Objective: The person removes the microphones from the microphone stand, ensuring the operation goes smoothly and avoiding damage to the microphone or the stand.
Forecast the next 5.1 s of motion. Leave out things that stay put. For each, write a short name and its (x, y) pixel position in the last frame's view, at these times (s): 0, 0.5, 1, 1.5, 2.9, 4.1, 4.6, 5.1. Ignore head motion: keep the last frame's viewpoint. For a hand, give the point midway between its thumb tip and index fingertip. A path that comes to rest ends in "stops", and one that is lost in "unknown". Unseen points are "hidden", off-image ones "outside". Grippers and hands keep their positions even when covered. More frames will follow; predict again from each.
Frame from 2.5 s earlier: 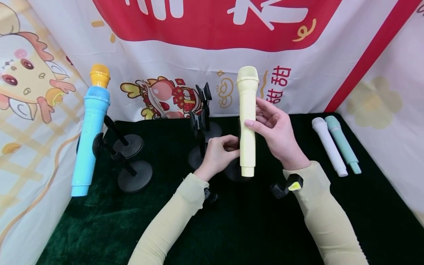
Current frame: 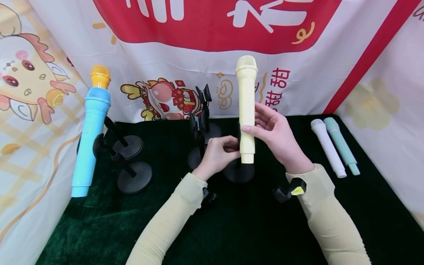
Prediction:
pale yellow microphone: (247, 108) (248, 107) (248, 103) (250, 95) (248, 93) (250, 81) (252, 74) (276, 68)
right hand: (242, 113) (242, 113) (243, 107) (244, 98) (243, 108) (243, 94) (247, 88) (266, 80)

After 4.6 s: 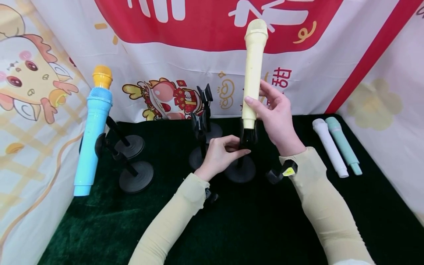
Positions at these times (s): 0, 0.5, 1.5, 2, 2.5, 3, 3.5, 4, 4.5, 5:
pale yellow microphone: (253, 74) (278, 68) (285, 93) (283, 103) (281, 112) (284, 121) (292, 128) (300, 132) (310, 136) (315, 141)
right hand: (248, 87) (267, 80) (273, 103) (273, 114) (273, 122) (277, 130) (285, 137) (296, 142) (307, 146) (312, 151)

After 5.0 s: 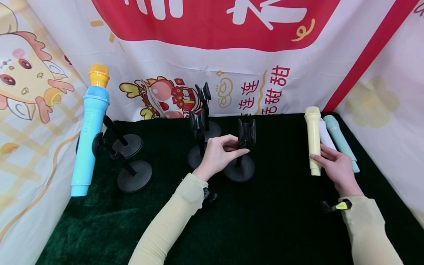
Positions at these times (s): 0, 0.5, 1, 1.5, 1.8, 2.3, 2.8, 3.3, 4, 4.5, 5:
pale yellow microphone: (314, 140) (313, 146) (314, 147) stops
right hand: (311, 149) (312, 153) (314, 152) (317, 154) (317, 155) (320, 146) (299, 131) (262, 129) (242, 128) stops

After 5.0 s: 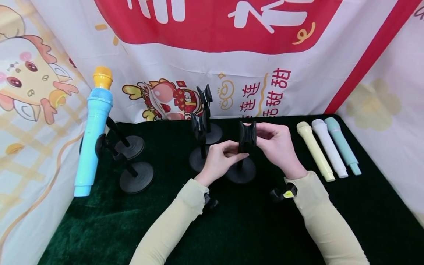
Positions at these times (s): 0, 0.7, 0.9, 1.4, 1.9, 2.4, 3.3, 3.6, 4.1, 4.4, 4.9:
black microphone stand: (242, 160) (242, 161) (242, 161) (242, 161) (241, 162) (230, 166) (177, 156) (170, 145) (172, 125) (173, 120) (177, 121)
left hand: (241, 150) (242, 150) (242, 150) (242, 150) (241, 151) (229, 154) (175, 145) (167, 132) (169, 115) (169, 109) (172, 110)
right hand: (242, 130) (242, 139) (241, 141) (241, 140) (246, 142) (248, 143) (243, 145) (242, 146) stops

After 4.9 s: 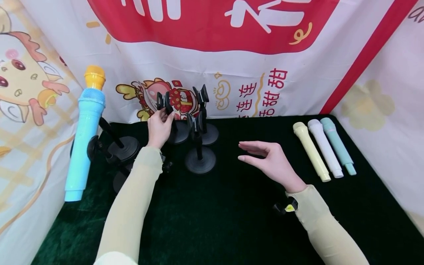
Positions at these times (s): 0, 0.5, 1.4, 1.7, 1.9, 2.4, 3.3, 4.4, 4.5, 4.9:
bright blue microphone: (84, 143) (84, 143) (84, 143) (84, 143) (84, 143) (84, 142) (112, 141) (169, 149) (174, 150) (202, 154)
black microphone stand: (117, 163) (117, 163) (117, 163) (117, 163) (117, 163) (121, 167) (144, 169) (186, 180) (190, 181) (213, 186)
left hand: (168, 110) (160, 119) (135, 160) (112, 167) (101, 163) (116, 153) (139, 153) (182, 164) (187, 165) (211, 170)

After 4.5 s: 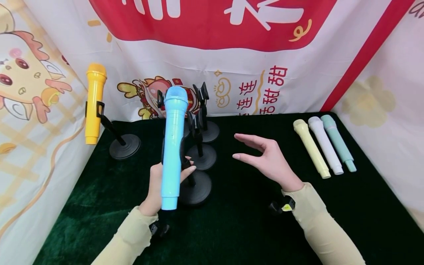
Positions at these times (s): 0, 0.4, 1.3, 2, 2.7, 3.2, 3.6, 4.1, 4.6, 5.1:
bright blue microphone: (174, 146) (201, 150) (236, 131) (240, 131) (239, 132) (240, 126) (240, 118) stops
black microphone stand: (189, 177) (211, 181) (229, 172) (231, 168) stops
left hand: (187, 161) (211, 167) (231, 153) (233, 146) stops
right hand: (233, 145) (235, 144) (248, 124) (239, 124) (235, 120) (238, 114) (238, 105) (238, 108) (234, 117) (234, 118)

